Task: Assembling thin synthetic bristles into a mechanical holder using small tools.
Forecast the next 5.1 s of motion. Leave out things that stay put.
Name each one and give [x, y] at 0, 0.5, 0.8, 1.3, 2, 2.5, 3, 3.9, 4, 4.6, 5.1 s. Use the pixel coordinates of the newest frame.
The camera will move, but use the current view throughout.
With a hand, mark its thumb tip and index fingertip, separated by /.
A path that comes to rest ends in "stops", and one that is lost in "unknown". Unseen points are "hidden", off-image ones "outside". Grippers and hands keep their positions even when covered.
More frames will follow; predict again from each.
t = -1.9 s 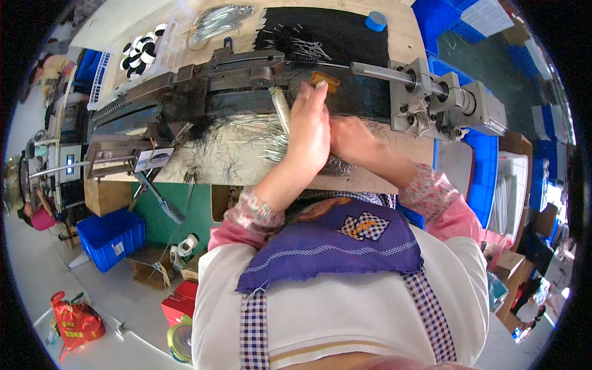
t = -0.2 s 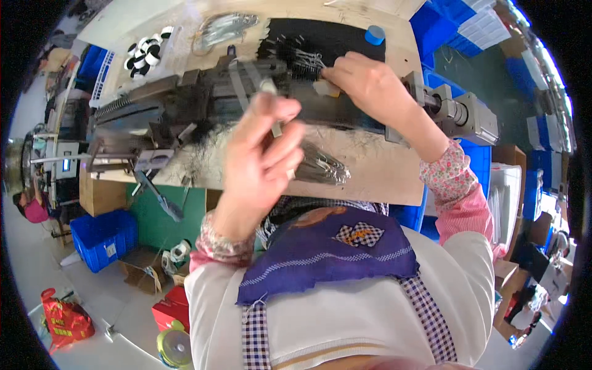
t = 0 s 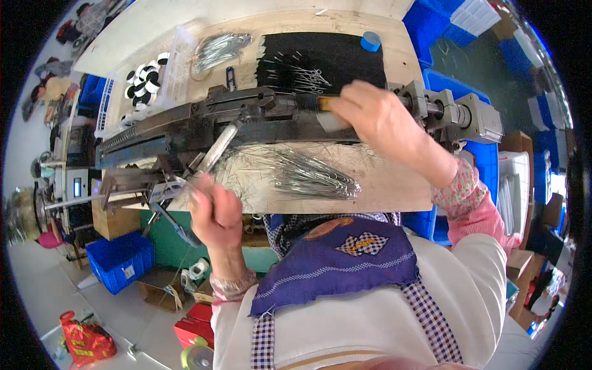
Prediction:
yellow bristle holder: [326, 103] [326, 103] [334, 111] [347, 125] [364, 145] [341, 59] [319, 88] [301, 90] [297, 90] [295, 92] [288, 89]
flat gray metal comb: [331, 120] [336, 95] [298, 93] [271, 97] [373, 138] [348, 100] [321, 65] [290, 85] [297, 85] [299, 72] hidden
silver clamp lever: [218, 148] [218, 148] [218, 148] [273, 141] [278, 148] stops
wire brush stem: hidden [325, 100] [278, 95] [284, 94] [291, 93] stops
tuft of black bristles: hidden hidden hidden hidden hidden [301, 90] [302, 85] [288, 89] [288, 92] [292, 93] [297, 93]
left hand: [198, 192]/[209, 175] [323, 105]/[314, 104] [254, 130]/[251, 113] [292, 143]/[286, 136] [238, 152]/[254, 156] [304, 92]/[315, 102] [302, 90]/[330, 94] [256, 105]/[302, 86] [253, 104]/[299, 85] [243, 109]/[292, 94] [258, 94]/[297, 89]
right hand: [346, 119]/[342, 110] [341, 100]/[340, 89] [299, 96]/[290, 86] [290, 91]/[285, 86] [378, 138]/[375, 125] [365, 59]/[344, 45] [314, 78]/[305, 75] [309, 85]/[300, 80] [316, 86]/[307, 81] [313, 83]/[310, 65] [323, 106]/[310, 84]

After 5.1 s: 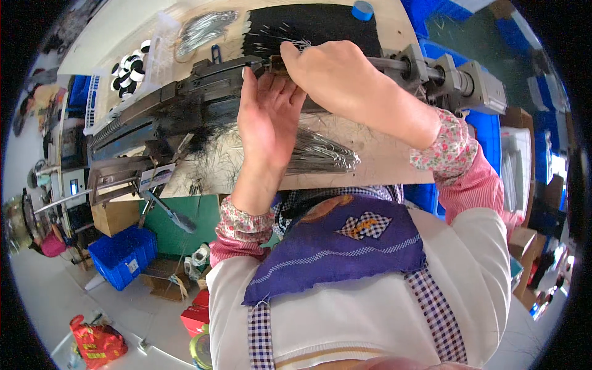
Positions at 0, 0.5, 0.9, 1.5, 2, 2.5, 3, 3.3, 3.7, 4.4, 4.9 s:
yellow bristle holder: [278, 64] [312, 88] [311, 100] [311, 100] [311, 100] [311, 100] [311, 100] [311, 100] [311, 100] [377, 103] [374, 47]
flat gray metal comb: hidden hidden hidden [339, 84] [318, 66] [291, 30] [302, 57] [281, 61] [272, 75] [395, 88] [394, 30]
silver clamp lever: [268, 123] [268, 123] [268, 123] [268, 123] [251, 89] [207, 124] [207, 124] [202, 121] [266, 115] [263, 120] [263, 120]
lever with blue-gray grip: [182, 221] [182, 221] [155, 244] [183, 224] stops
wire brush stem: [281, 67] [281, 67] [281, 67] [281, 67] [299, 65] [278, 31] hidden hidden hidden hidden hidden
wire brush stem: hidden hidden [364, 112] hidden hidden [341, 113] [281, 63] [267, 65] [271, 66] [279, 67] [279, 67]
tuft of black bristles: [287, 66] [293, 66] [293, 66] [293, 66] [292, 67] [271, 32] hidden hidden hidden hidden hidden
left hand: [244, 69]/[286, 62] [307, 134]/[315, 100] [160, 237]/[139, 246] [323, 160]/[329, 160] [262, 101]/[279, 114] [332, 121]/[329, 124] [260, 76]/[271, 63] [213, 94]/[233, 97] [281, 118]/[268, 114] [308, 92]/[319, 106] [326, 60]/[335, 75]
right hand: [315, 77]/[300, 55] [330, 137]/[328, 133] [399, 105]/[397, 93] [347, 90]/[337, 81] [336, 67]/[318, 58] [312, 37]/[306, 28] [296, 63]/[289, 54] [278, 70]/[274, 60] [292, 74]/[277, 66] [372, 96]/[378, 88] [375, 34]/[373, 28]

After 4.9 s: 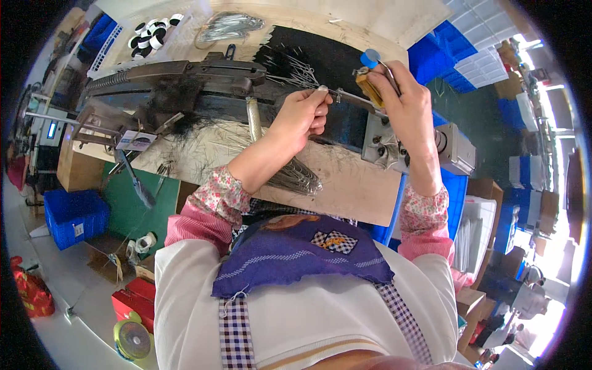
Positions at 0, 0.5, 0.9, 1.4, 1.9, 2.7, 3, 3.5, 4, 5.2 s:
yellow bristle holder: [369, 87] [305, 85] [296, 84] [291, 82] [291, 78] [287, 80] [282, 78] [312, 109] stops
flat gray metal comb: [391, 79] [317, 74] [311, 76] [304, 78] [300, 74] [296, 70] hidden hidden hidden [314, 101]
silver clamp lever: [253, 119] [253, 119] [253, 119] [253, 119] [253, 119] [253, 119] [253, 119] [253, 119] [253, 119] [214, 96]
lever with blue-gray grip: [143, 193] [143, 193] [143, 193] [143, 193] [143, 193] [143, 193] [143, 193] [143, 193] [111, 211] [144, 195]
tuft of black bristles: [327, 87] [295, 76] [296, 86] [291, 84] [293, 79] [283, 78] [289, 80] [298, 83] stops
left hand: [325, 88]/[328, 103] [293, 85]/[302, 98] [267, 72]/[314, 81] [249, 80]/[297, 79] [255, 75]/[298, 78] [243, 76]/[279, 83] [248, 72]/[294, 73] [306, 111]/[308, 104] [119, 205]/[93, 203] [174, 100]/[184, 92]
right hand: [374, 77]/[375, 72] [309, 83]/[305, 81] [313, 69]/[312, 61] [320, 80]/[313, 73] [317, 82]/[308, 75] [311, 82]/[307, 66] [301, 90]/[305, 84] [297, 163]/[297, 160] [362, 136]/[364, 127] [334, 106]/[325, 94]

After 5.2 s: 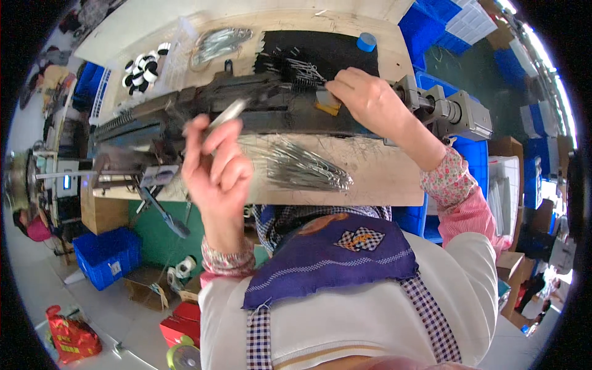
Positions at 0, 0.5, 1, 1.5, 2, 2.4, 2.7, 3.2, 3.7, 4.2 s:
yellow bristle holder: [327, 108] [327, 108] [327, 108] [327, 108] [331, 111] [334, 113] [375, 147] [318, 66] [311, 86] [292, 83]
flat gray metal comb: [326, 97] [343, 81] [296, 85] [290, 79] [306, 114] [352, 124] [383, 134] [353, 96] [321, 62] [292, 98]
silver clamp lever: [227, 115] [215, 129] [215, 129] [220, 120] [274, 129] [274, 129] [274, 129] [274, 129] [274, 129] hidden
wire brush stem: hidden [337, 92] [306, 86] [276, 82] [289, 86] [309, 85] stops
tuft of black bristles: hidden hidden hidden hidden hidden [193, 151] [347, 92] [300, 80] [304, 85] hidden
left hand: [188, 128]/[197, 118] [343, 100]/[340, 103] [268, 119]/[270, 111] [202, 98]/[234, 96] [258, 143]/[259, 147] [184, 154]/[194, 156] [347, 98]/[350, 121] [301, 83]/[312, 95] [300, 83]/[328, 90] [259, 89]/[309, 82]
right hand: [346, 97]/[334, 88] [342, 90]/[341, 80] [298, 85]/[292, 77] [285, 88]/[286, 79] [317, 110]/[305, 98] [332, 106]/[342, 101] [371, 141]/[379, 134] [331, 62]/[318, 56] [315, 72]/[313, 75] [311, 99]/[297, 86]

